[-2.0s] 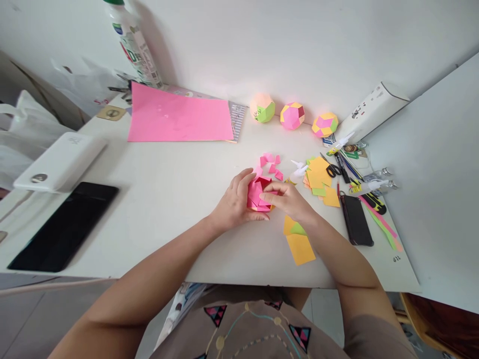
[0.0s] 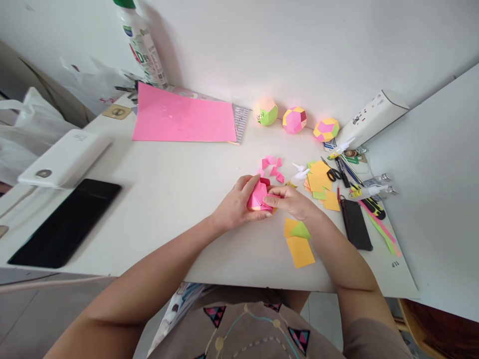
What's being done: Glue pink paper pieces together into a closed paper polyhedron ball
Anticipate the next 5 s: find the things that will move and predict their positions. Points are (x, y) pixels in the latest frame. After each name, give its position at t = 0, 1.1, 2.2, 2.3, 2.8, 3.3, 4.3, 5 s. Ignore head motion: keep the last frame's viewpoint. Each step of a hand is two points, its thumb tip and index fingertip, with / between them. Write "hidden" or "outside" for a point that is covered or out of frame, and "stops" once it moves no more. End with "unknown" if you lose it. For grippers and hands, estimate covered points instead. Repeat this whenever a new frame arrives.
unfinished pink paper polyhedron ball: (260, 196) (260, 195) (260, 194) (260, 195) (260, 195) (260, 196) (261, 198) (262, 210)
left hand: (270, 215)/(263, 174) (270, 213)/(261, 173) (267, 206)/(260, 172) (267, 206)/(260, 172) (269, 209)/(258, 172) (271, 215)/(263, 178) (275, 217)/(263, 182) (264, 211)/(258, 213)
right hand: (262, 200)/(268, 206) (263, 193)/(270, 204) (263, 190)/(270, 202) (263, 189)/(269, 200) (262, 190)/(269, 201) (262, 195)/(269, 203) (262, 198)/(269, 205) (265, 202)/(270, 209)

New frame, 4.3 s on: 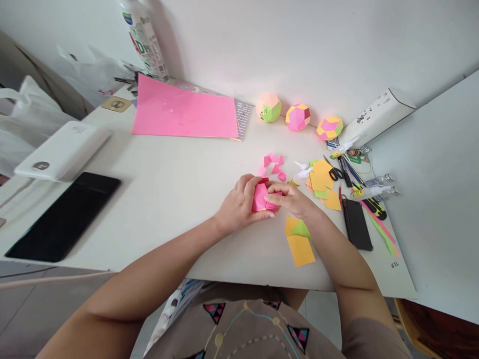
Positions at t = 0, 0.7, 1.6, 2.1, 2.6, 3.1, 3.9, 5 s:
unfinished pink paper polyhedron ball: (263, 196) (264, 209) (264, 210) (263, 206) (269, 217) (275, 220) (271, 227) (273, 227)
left hand: (276, 216)/(266, 180) (266, 209)/(260, 211) (265, 216)/(259, 219) (264, 206)/(268, 205) (266, 211)/(273, 210) (270, 214)/(272, 215) (273, 223)/(281, 215) (279, 226)/(291, 209)
right hand: (264, 196)/(271, 203) (268, 201)/(272, 207) (266, 213)/(273, 216) (275, 207)/(279, 194) (279, 217)/(280, 209) (284, 223)/(288, 205) (276, 232)/(277, 216) (279, 231)/(280, 212)

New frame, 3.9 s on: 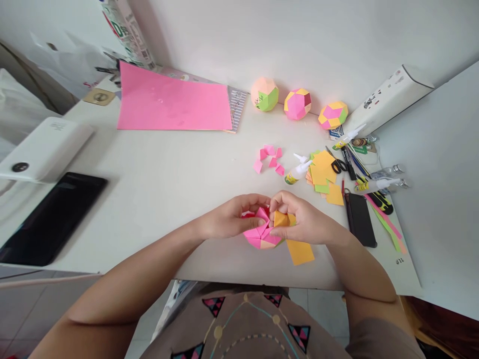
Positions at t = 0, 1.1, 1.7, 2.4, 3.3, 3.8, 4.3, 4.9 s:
unfinished pink paper polyhedron ball: (266, 226) (267, 227) (267, 227) (267, 228) (265, 198) (264, 192) (265, 197) (266, 199)
left hand: (268, 222)/(277, 213) (274, 226)/(287, 207) (270, 221)/(281, 206) (270, 230)/(282, 199) (269, 219)/(255, 167) (268, 213)/(258, 164) (271, 220)/(268, 170) (272, 218)/(263, 173)
right hand: (272, 232)/(273, 214) (274, 231)/(276, 210) (274, 230)/(277, 211) (275, 229)/(276, 211) (277, 207)/(285, 188) (279, 197)/(278, 183) (266, 207)/(273, 210) (273, 203)/(273, 202)

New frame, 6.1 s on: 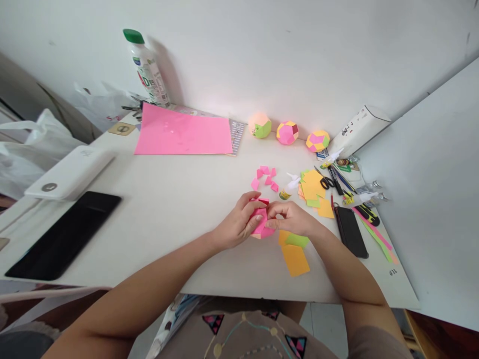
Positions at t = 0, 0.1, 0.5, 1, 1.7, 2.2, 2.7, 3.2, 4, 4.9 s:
left hand: (260, 216)/(266, 208) (260, 216)/(266, 208) (261, 217)/(266, 204) (269, 240)/(266, 196) (270, 239)/(267, 197) (269, 240)/(266, 197) (268, 235)/(258, 186) (267, 231)/(262, 188) (266, 231)/(267, 195) (267, 215)/(264, 189)
right hand: (264, 225)/(268, 225) (264, 225)/(268, 225) (264, 224)/(273, 226) (263, 225)/(275, 224) (260, 229)/(273, 227) (260, 230)/(271, 231) (261, 227)/(270, 228) (265, 216)/(265, 217) (267, 204)/(271, 215) (271, 203)/(271, 212)

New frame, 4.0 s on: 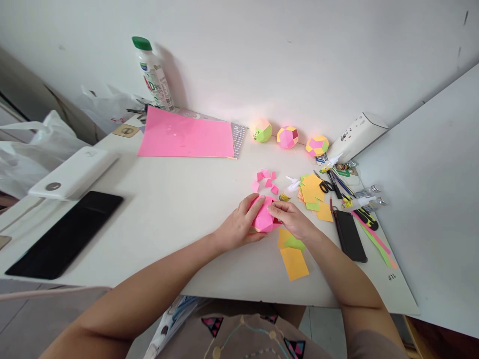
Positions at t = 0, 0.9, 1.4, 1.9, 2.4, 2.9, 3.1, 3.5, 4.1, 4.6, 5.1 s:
left hand: (265, 234)/(267, 198) (267, 218)/(264, 192) (266, 220)/(263, 195) (267, 223)/(264, 196) (265, 224)/(264, 197) (267, 233)/(261, 194) (268, 234)/(261, 194) (267, 234)/(261, 195) (267, 232)/(261, 194) (268, 238)/(261, 192) (265, 221)/(260, 194)

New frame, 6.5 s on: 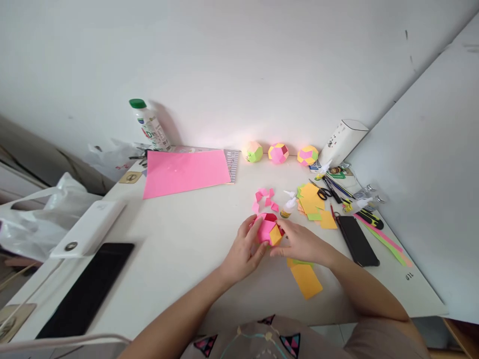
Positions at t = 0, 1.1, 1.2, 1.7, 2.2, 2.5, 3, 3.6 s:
unfinished pink paper polyhedron ball: (268, 230) (263, 242) (263, 240) (264, 246) (268, 253) stops
white glue bottle with yellow label: (289, 206) (289, 206) (289, 206) (289, 206) (289, 202) (309, 211) (282, 216) (275, 221)
left hand: (265, 242)/(264, 217) (262, 241)/(262, 250) (261, 239)/(261, 248) (257, 235)/(258, 245) (259, 237)/(262, 242) (259, 237)/(265, 241) (258, 235)/(258, 241) (258, 238)/(260, 242)
right hand: (270, 254)/(268, 225) (273, 244)/(277, 250) (273, 241)/(276, 246) (292, 220)/(304, 228) (284, 211)/(283, 200) (303, 222)/(312, 198) (275, 224)/(282, 205) (264, 237)/(268, 213)

